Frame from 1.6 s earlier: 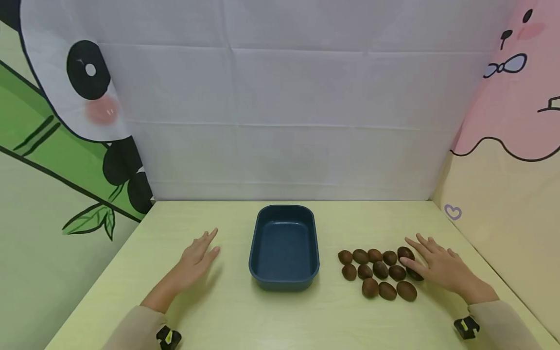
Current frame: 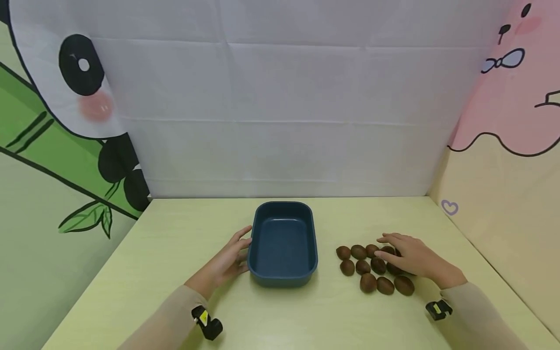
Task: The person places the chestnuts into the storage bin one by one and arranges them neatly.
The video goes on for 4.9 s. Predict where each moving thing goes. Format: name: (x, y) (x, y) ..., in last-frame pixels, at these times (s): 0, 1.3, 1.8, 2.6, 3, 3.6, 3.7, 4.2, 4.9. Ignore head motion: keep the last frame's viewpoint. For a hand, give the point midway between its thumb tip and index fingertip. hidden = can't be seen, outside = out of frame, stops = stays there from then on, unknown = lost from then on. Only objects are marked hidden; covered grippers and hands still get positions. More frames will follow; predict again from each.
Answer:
brown chestnut: (343, 253) (343, 251) (340, 239) (292, 205) (275, 203) (272, 220) stops
right hand: (368, 246) (331, 253) (330, 240) (280, 206) (265, 203) (262, 221) (263, 221) (261, 222) (281, 205)

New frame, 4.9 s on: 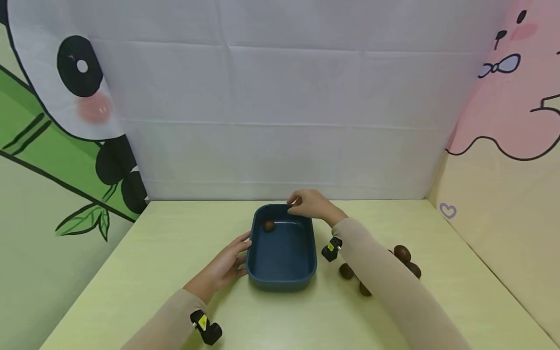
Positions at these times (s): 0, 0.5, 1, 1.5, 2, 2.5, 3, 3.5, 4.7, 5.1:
brown chestnut: (347, 271) (347, 271) (347, 271) (345, 271) (343, 264) (329, 239) (294, 220) (268, 221) (267, 234) (267, 235)
right hand: (280, 208) (308, 222) (331, 256) (335, 270) (332, 263) (319, 240) (284, 222) (259, 219) (259, 233) (258, 230)

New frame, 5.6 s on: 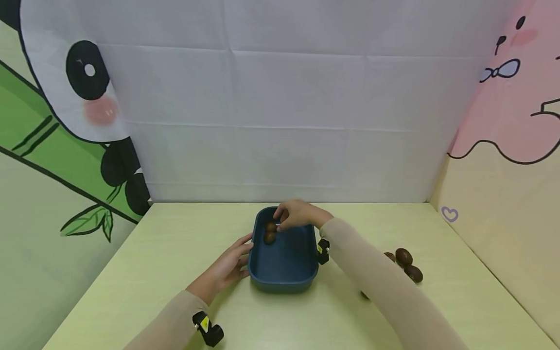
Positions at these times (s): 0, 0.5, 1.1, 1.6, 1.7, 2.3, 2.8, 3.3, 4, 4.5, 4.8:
brown chestnut: (359, 257) (359, 257) (359, 257) (358, 257) (358, 257) (357, 255) (350, 244) (327, 235) (283, 232) (270, 240) (270, 245)
right hand: (269, 224) (289, 229) (328, 240) (345, 253) (345, 255) (345, 255) (339, 245) (317, 237) (272, 235) (260, 242) (259, 246)

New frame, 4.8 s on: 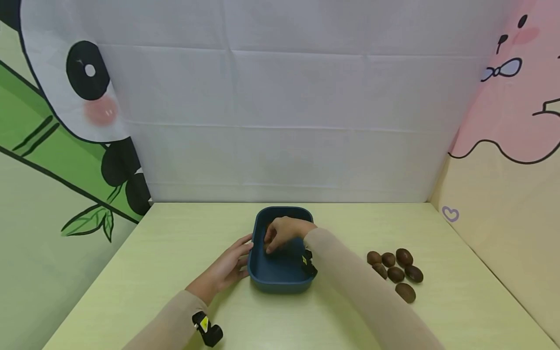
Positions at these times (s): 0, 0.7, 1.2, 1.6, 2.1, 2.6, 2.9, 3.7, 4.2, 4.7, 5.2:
brown chestnut: (363, 273) (363, 273) (363, 273) (363, 273) (363, 273) (363, 273) (363, 274) (361, 270) (344, 252) (310, 242) (280, 255)
right hand: (259, 246) (260, 245) (267, 237) (280, 233) (304, 240) (334, 260) (344, 269) (346, 269) (330, 251) (295, 244) (266, 257)

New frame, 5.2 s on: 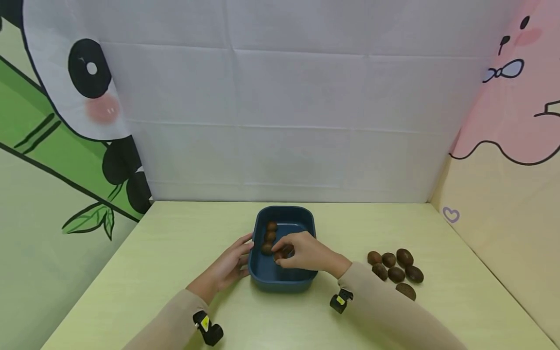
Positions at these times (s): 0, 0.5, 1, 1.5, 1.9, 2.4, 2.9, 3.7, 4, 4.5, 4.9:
brown chestnut: (281, 255) (271, 262) (267, 260) stops
brown chestnut: (369, 289) (369, 289) (369, 289) (369, 289) (369, 289) (369, 289) (369, 289) (367, 288) (360, 282) (329, 260) (303, 255)
right hand: (267, 256) (258, 263) (257, 258) (261, 256) (280, 251) (313, 252) (344, 275) (354, 290) (346, 282) (315, 262) (289, 257)

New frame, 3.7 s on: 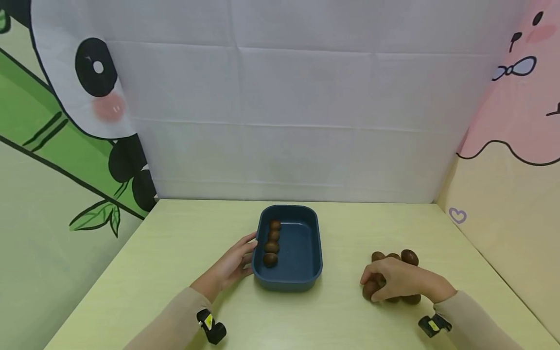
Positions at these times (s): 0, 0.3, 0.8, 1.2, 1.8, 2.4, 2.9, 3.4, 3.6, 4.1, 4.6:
brown chestnut: (371, 290) (364, 283) (332, 261) (307, 255) (275, 268) (271, 271) stops
right hand: (358, 291) (350, 283) (319, 262) (293, 256) (263, 269) (261, 270) (264, 265) (293, 243) (311, 237) (353, 236) (366, 254)

